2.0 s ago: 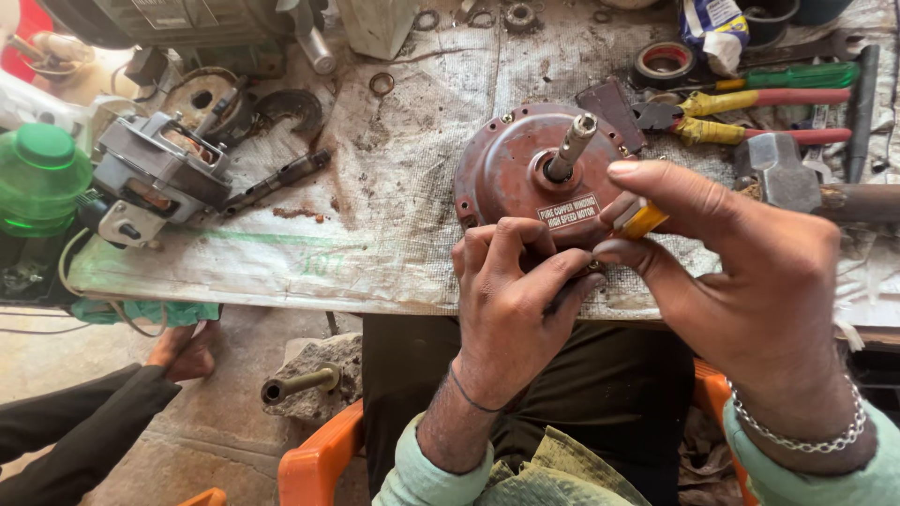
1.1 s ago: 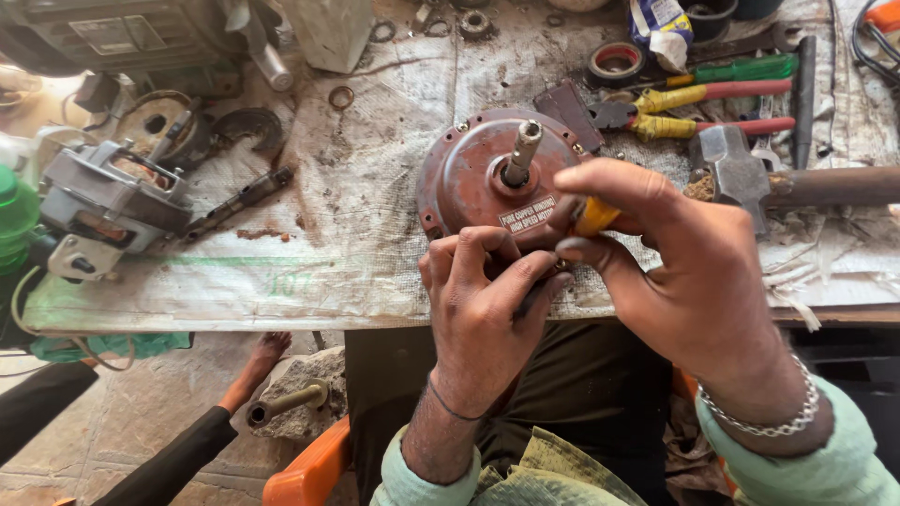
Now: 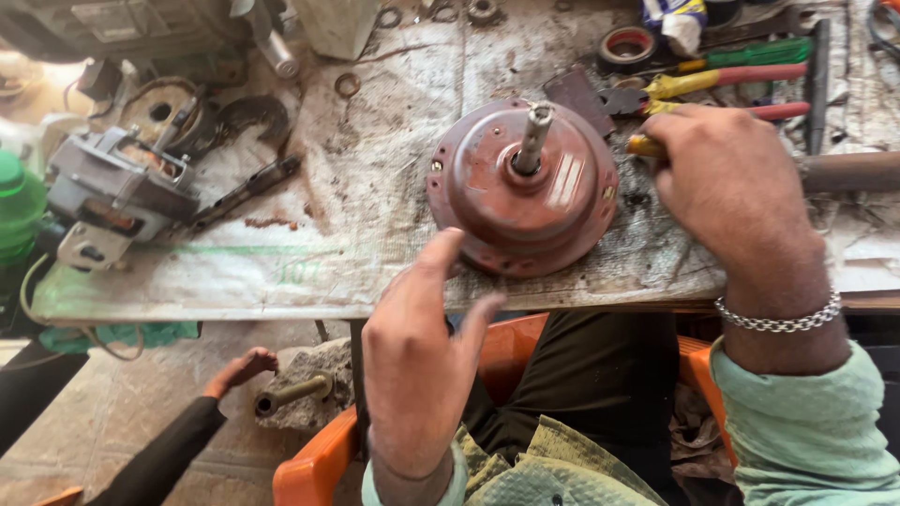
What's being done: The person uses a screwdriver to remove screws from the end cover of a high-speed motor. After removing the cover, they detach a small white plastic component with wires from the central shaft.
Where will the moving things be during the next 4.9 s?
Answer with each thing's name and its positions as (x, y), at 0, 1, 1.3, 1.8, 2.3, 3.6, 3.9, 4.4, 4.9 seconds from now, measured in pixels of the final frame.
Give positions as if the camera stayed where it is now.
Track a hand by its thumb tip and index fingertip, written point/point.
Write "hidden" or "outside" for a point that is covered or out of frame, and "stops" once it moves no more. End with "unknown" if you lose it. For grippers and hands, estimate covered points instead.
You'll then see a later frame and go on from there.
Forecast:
reddish-brown round fan motor: (522, 187) (532, 173) (533, 176) (537, 176) (540, 179) (533, 172) stops
small yellow screwdriver: (643, 145) (618, 262) (622, 266) (695, 163) (670, 203) (622, 215) (620, 218) (618, 209) (717, 187)
left hand: (507, 300)/(451, 225) (546, 279)/(558, 251) (554, 279)/(561, 251) (595, 264)/(577, 253) (595, 265)/(579, 253) (590, 269)/(575, 249) stops
right hand: (659, 165)/(652, 135) (609, 273)/(597, 243) (622, 283)/(591, 243) (682, 216)/(695, 96) (624, 231)/(699, 167) (616, 243)/(615, 167) (622, 242)/(614, 178) (624, 250)/(606, 171) (674, 203)/(727, 136)

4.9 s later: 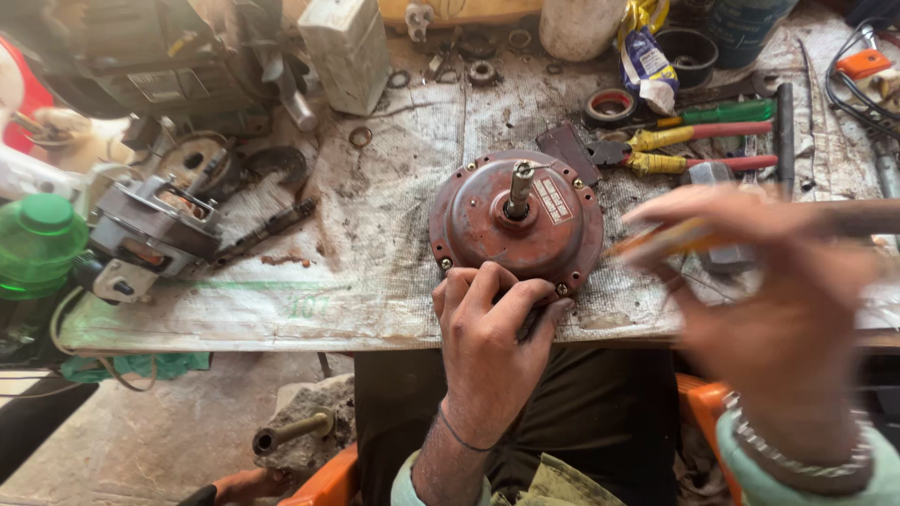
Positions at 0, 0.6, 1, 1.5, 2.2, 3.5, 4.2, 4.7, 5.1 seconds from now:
reddish-brown round fan motor: (515, 222) (506, 221) (511, 223) (513, 219) (535, 220) (522, 211) (525, 208) (541, 208) (537, 202)
green-handled screwdriver: (717, 114) (717, 114) (717, 114) (801, 97) (777, 196) (663, 209) (655, 202) (662, 202) (659, 158)
left hand: (565, 307)/(550, 292) (558, 305)/(543, 293) (563, 306)/(547, 292) (564, 300)/(570, 261) (580, 293)/(586, 236) (574, 278)/(568, 233) (572, 276)/(541, 225) (584, 192)/(516, 137) (576, 189)/(512, 135)
right hand: (631, 253)/(663, 198) (753, 161)/(759, 124) (735, 155)/(744, 101) (785, 106)/(820, 72) (691, 203)/(778, 99) (611, 248)/(683, 139) (608, 251)/(692, 119) (639, 253)/(700, 162) (598, 197)/(669, 54)

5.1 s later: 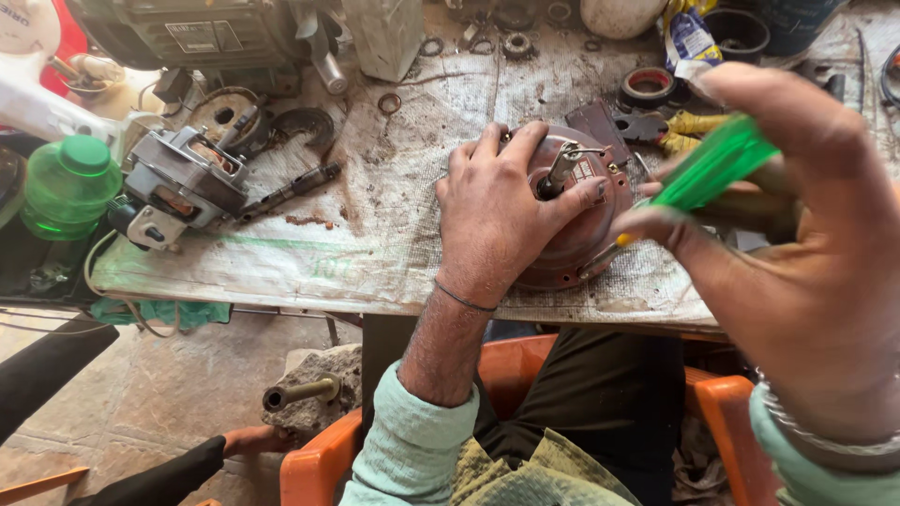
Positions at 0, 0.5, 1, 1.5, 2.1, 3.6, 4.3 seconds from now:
reddish-brown round fan motor: (557, 204) (550, 200) (534, 192) (534, 194) (545, 206) (539, 201) (544, 186)
green-handled screwdriver: (696, 179) (711, 167) (696, 196) (672, 212) (647, 246) (765, 159) (712, 172)
left hand: (600, 193)/(537, 131) (581, 180)/(523, 127) (573, 263)/(580, 196) (569, 252)/(550, 179) (582, 193)/(516, 127) (549, 287)/(536, 200) (585, 274)/(590, 246)
right hand: (623, 208)/(718, 55) (664, 211)/(743, 89) (655, 240)/(726, 121) (640, 255)/(678, 172) (615, 268)/(655, 180) (735, 154)/(750, 125) (653, 215)/(762, 126)

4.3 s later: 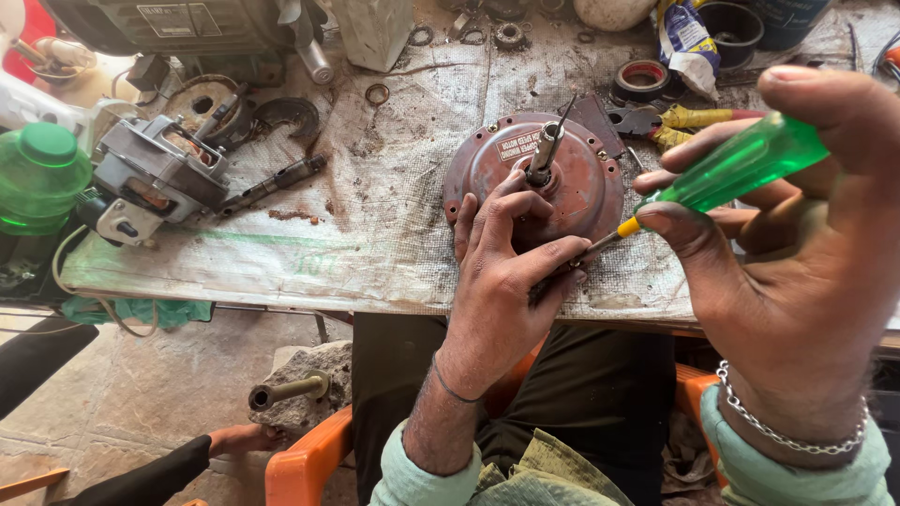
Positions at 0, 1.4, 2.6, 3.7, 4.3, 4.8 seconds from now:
green-handled screwdriver: (717, 174) (676, 233) (674, 229) (676, 220) (694, 198) (686, 241)
left hand: (580, 280)/(585, 250) (565, 282)/(592, 228) (575, 273)/(585, 256) (572, 274)/(583, 255) (574, 273)/(584, 255) (568, 276)/(578, 243)
right hand: (653, 220)/(774, 124) (618, 264)/(712, 158) (605, 256)/(700, 157) (613, 255)/(713, 156) (611, 237)/(746, 140) (729, 266)/(728, 172)

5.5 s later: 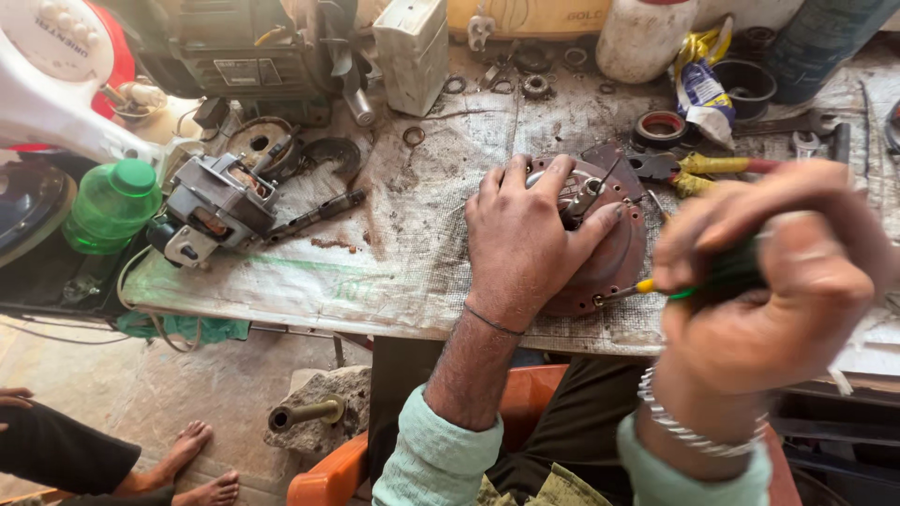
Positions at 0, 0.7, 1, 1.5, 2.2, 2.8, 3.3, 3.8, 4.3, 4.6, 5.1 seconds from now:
reddish-brown round fan motor: (584, 236) (584, 227) (577, 238) (578, 243) (561, 240) (562, 226) stops
green-handled screwdriver: (706, 275) (696, 285) (692, 288) (724, 270) (801, 201) (760, 243) (733, 256) (708, 236) (702, 239) (711, 237) (700, 248)
left hand: (612, 214)/(564, 157) (617, 219)/(563, 161) (612, 220)/(560, 163) (608, 218)/(557, 160) (584, 326)/(555, 248) (612, 316)/(611, 289) (607, 318)/(615, 288) (597, 308)/(611, 286) (583, 311)/(609, 286) (584, 308)/(607, 288) (595, 307)/(608, 287)
right hand: (809, 229)/(724, 268) (737, 302)/(716, 335) (774, 260)/(706, 285) (848, 215)/(760, 253) (718, 228)/(825, 150) (684, 274)/(812, 202) (663, 289)/(796, 206) (640, 273)/(752, 184) (631, 271)/(744, 185) (641, 268)/(756, 187) (741, 238)/(775, 205)

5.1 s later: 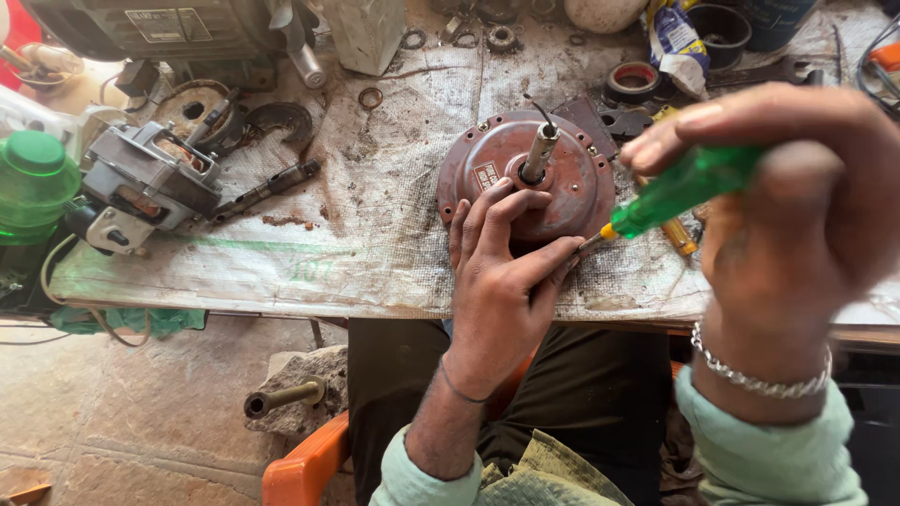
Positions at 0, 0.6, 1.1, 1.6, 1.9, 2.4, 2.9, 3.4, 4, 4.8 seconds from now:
green-handled screwdriver: (671, 193) (704, 199) (661, 203) (664, 214) (666, 220) (744, 103) (748, 162) (711, 176) (683, 190) (675, 198)
left hand: (568, 267)/(580, 245) (597, 230)/(491, 108) (585, 226)/(489, 104) (589, 224)/(490, 106) (584, 220)/(488, 102) (517, 284)/(453, 158) (578, 267)/(568, 235) (564, 275)/(571, 248) (564, 273)/(571, 252) (563, 275)/(565, 257)
right hand: (713, 177)/(748, 141) (816, 128)/(720, 194) (780, 109)/(685, 187) (750, 187)/(739, 234) (785, 143)/(704, 185) (674, 128)/(763, 14) (665, 192)/(765, 92) (635, 224)/(765, 130) (613, 238)/(731, 131) (606, 247)/(717, 140)

